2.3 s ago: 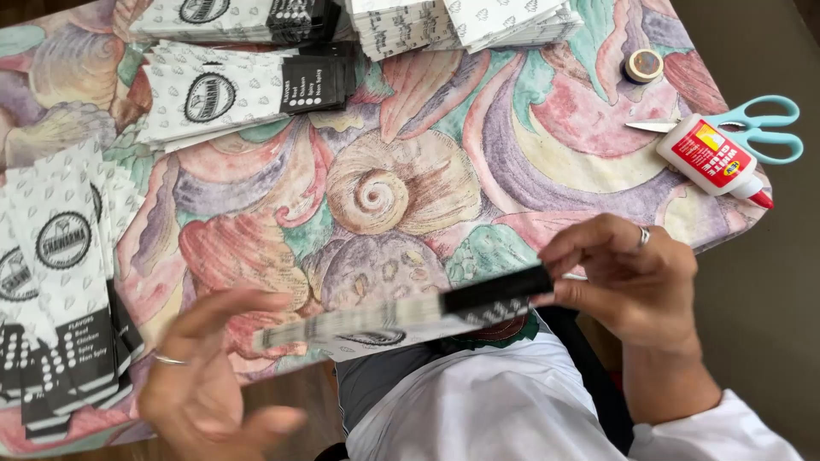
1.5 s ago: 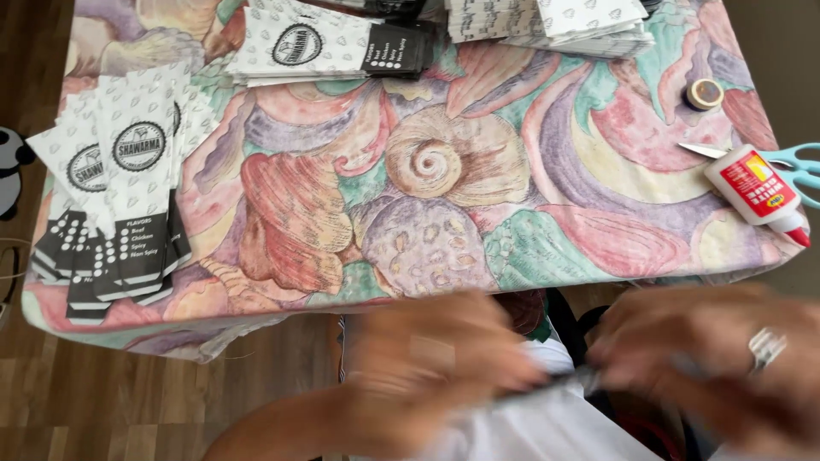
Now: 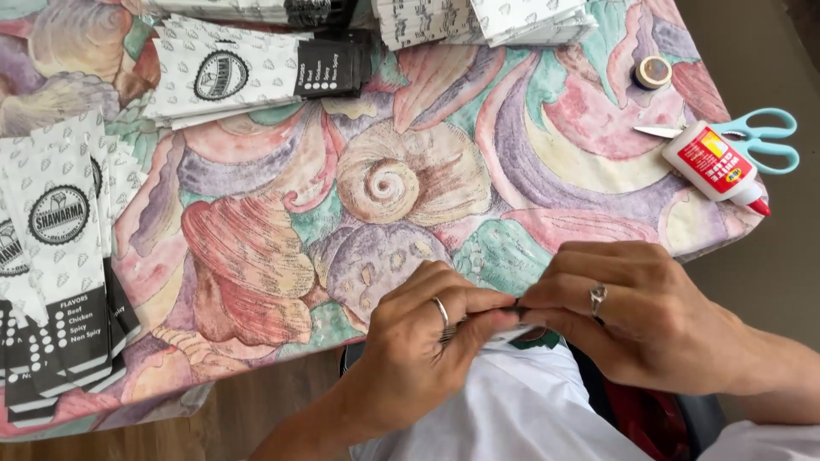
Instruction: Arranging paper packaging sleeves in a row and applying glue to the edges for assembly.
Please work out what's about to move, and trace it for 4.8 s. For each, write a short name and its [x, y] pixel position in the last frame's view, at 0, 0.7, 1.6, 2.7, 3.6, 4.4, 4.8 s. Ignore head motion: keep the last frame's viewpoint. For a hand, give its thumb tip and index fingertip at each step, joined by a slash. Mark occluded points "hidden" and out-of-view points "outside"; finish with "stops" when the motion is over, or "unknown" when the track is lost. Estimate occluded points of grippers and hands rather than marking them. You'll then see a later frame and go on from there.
stack of shawarma paper sleeves: [506, 320] [491, 293] [397, 242] [234, 277] [265, 256] stops
white and black shawarma sleeve: hidden hidden hidden [321, 230] [452, 187] stops
left hand: [509, 316]/[508, 301] [512, 356]/[462, 241] [338, 253]/[318, 229] [315, 282]/[281, 245] [488, 304]/[478, 289] [479, 285]/[471, 292] [475, 283]/[463, 290]
right hand: [533, 319]/[528, 307] [524, 291]/[495, 243] [508, 211]/[511, 200] [340, 313]/[317, 284] [490, 296]/[493, 289] [493, 281]/[498, 285] [492, 281]/[500, 285]

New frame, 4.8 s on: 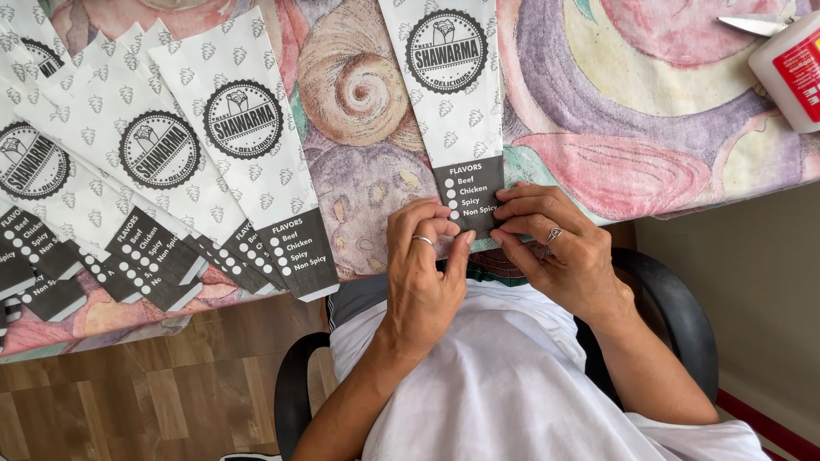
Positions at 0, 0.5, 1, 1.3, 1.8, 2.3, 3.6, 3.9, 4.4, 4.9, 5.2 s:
white and black shawarma sleeve: [455, 100] [450, 101] [470, 104] [673, 63] [674, 64] [674, 64] [674, 64] [695, 62] [682, 63] stops
white and black shawarma sleeve: [258, 161] [258, 161] [258, 161] [258, 161] [301, 152] [450, 106] [464, 102] [594, 70] stops
white and black shawarma sleeve: hidden hidden hidden hidden hidden [196, 188] [196, 188] [196, 188] [196, 188] [422, 110] [438, 104]
left hand: [470, 228]/[454, 235] [477, 228]/[462, 219] [340, 254]/[367, 211] [400, 246]/[429, 168] [367, 236]/[357, 197] [481, 254]/[471, 233] [480, 239]/[495, 202] [584, 211]/[602, 175] [465, 217]/[507, 178] [460, 210]/[472, 156] [458, 251]/[457, 229]
right hand: [491, 228]/[500, 234] [493, 225]/[492, 224] [504, 229]/[493, 200] [677, 187]/[667, 159] [693, 182]/[688, 170] [486, 251]/[489, 236] [666, 186]/[659, 182] [677, 184]/[690, 165] [679, 190]/[692, 166] [593, 209]/[593, 198] [480, 260]/[482, 231]

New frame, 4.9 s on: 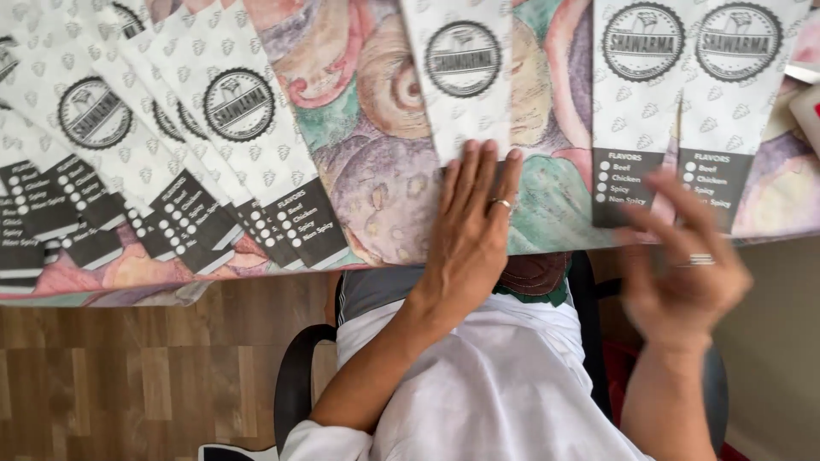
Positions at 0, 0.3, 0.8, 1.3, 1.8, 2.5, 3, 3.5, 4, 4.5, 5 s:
white and black shawarma sleeve: [469, 109] [488, 102] [493, 106] [495, 107] [570, 94] stops
white and black shawarma sleeve: [260, 143] [260, 143] [260, 143] [260, 143] [260, 143] [260, 143] [482, 101] [490, 105] [489, 108] [491, 108] [498, 97]
left hand: [492, 209]/[514, 156] [491, 243]/[492, 223] [492, 238]/[491, 236] [478, 230]/[495, 216] [552, 227]/[571, 200] [375, 228]/[409, 172] [487, 200]/[508, 148] [497, 247]/[494, 236] [493, 231]/[492, 231] [479, 232]/[498, 213] [494, 224]/[510, 194]
right hand: [628, 219]/[629, 207] [508, 256]/[515, 228] [517, 243]/[518, 240] [529, 234]/[521, 228] [631, 216]/[634, 199] [645, 225]/[655, 211] [559, 235]/[554, 218] [511, 254]/[514, 235] [513, 236]/[520, 237] [552, 230]/[522, 231] [556, 217]/[560, 200]

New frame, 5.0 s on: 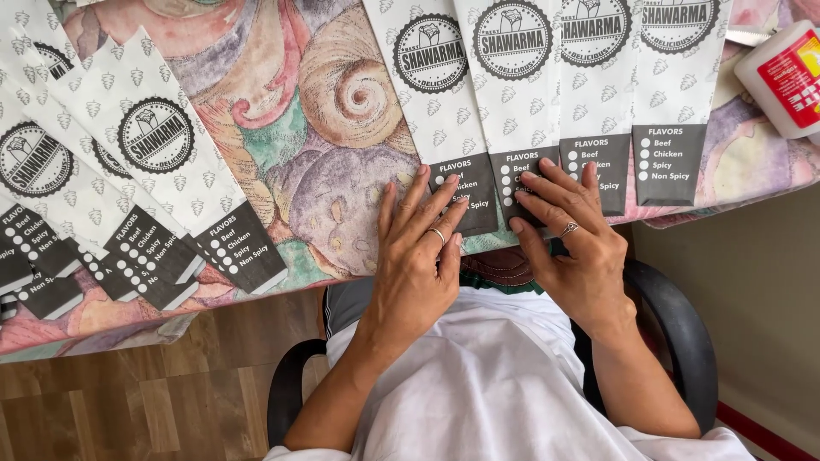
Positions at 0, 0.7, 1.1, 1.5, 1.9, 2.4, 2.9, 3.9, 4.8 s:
white and black shawarma sleeve: [186, 170] [246, 154] [400, 117] [389, 116] [381, 120] [374, 129] [376, 129] [376, 129] [378, 123]
white and black shawarma sleeve: hidden [163, 180] [163, 180] [163, 180] [163, 180] [163, 180] [163, 180] [163, 180] [179, 170]
left hand: [456, 231]/[467, 199] [317, 208]/[298, 175] [422, 200]/[431, 143] [423, 193]/[404, 152] [426, 265]/[419, 244] [402, 264]/[403, 256] [401, 259]/[400, 257] [388, 252]/[402, 231] [257, 246]/[231, 181]
right hand: [516, 217]/[517, 200] [487, 231]/[482, 215] [488, 232]/[483, 214] [487, 234]/[482, 215] [445, 267]/[440, 242] [424, 267]/[425, 262] [423, 262]/[425, 256] [456, 240]/[421, 244] [419, 252]/[405, 232]

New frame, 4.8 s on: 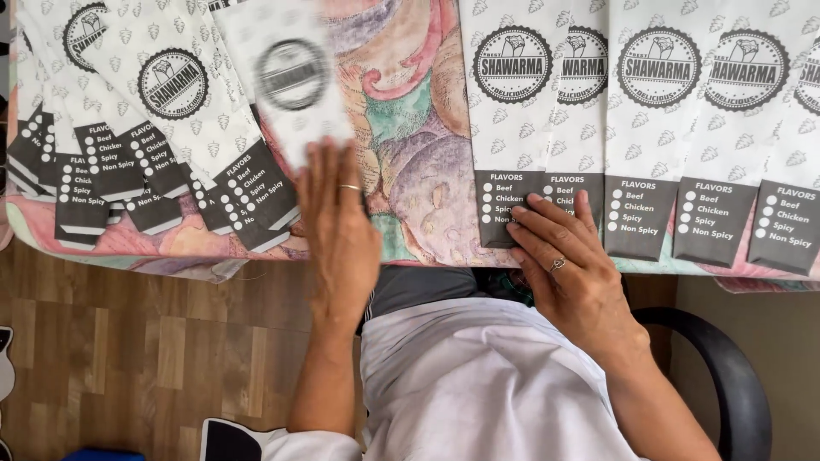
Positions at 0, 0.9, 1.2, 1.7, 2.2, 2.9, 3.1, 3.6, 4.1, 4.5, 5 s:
white and black shawarma sleeve: [306, 122] [449, 116] [443, 123] stops
white and black shawarma sleeve: hidden [201, 121] [201, 121] [201, 121] [201, 121] [201, 121] [198, 128] [380, 108] [372, 117] [373, 127] [370, 128]
left hand: [347, 211]/[349, 143] [445, 256]/[440, 240] [439, 259]/[437, 250] [432, 240]/[433, 231] [423, 241]/[435, 216] [429, 238]/[432, 209] [288, 206]/[275, 156] [395, 215]/[411, 168] [384, 249]/[382, 227] [383, 258]/[386, 243] [377, 247]/[381, 245]
right hand: [517, 252]/[509, 230] [458, 269]/[460, 248] [458, 266]/[466, 259] [453, 246]/[464, 249] [503, 244]/[471, 244] [486, 243]/[488, 223] [455, 251]/[450, 230] [456, 251]/[449, 228] [440, 254]/[430, 235] [386, 266]/[395, 248] [386, 257]/[397, 248]

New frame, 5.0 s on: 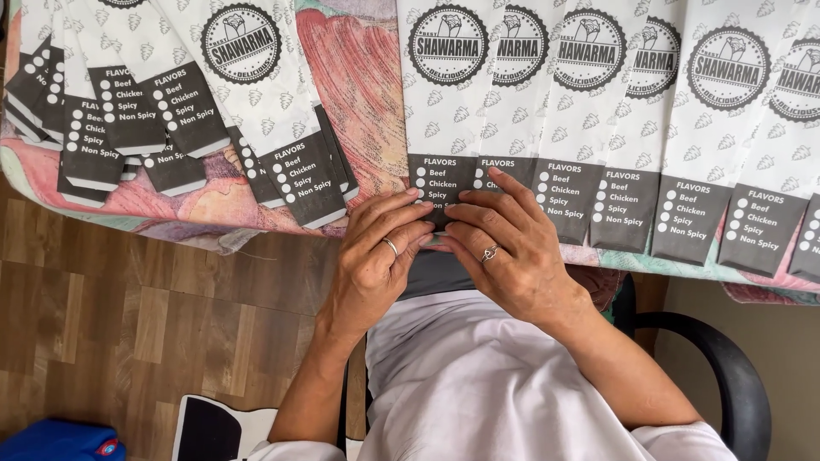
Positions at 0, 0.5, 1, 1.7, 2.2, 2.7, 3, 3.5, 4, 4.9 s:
white and black shawarma sleeve: [265, 92] [265, 92] [265, 92] [265, 92] [265, 92] [265, 92] [298, 85] [393, 84] [385, 91] [382, 93]
left hand: [426, 229]/[430, 226] [430, 241]/[428, 230] [425, 226]/[428, 228] [410, 219]/[429, 215] [421, 221]/[436, 207] [392, 212]/[403, 195] [352, 197]/[342, 150] [380, 202]/[404, 153] [378, 235]/[379, 204] [363, 213]/[357, 220]
right hand: [437, 240]/[451, 230] [447, 252]/[456, 236] [457, 236]/[459, 235] [458, 222]/[452, 222] [517, 218]/[512, 206] [458, 234]/[457, 209] [444, 228]/[441, 211] [445, 227]/[440, 207] [393, 251]/[399, 226] [390, 222]/[401, 230]

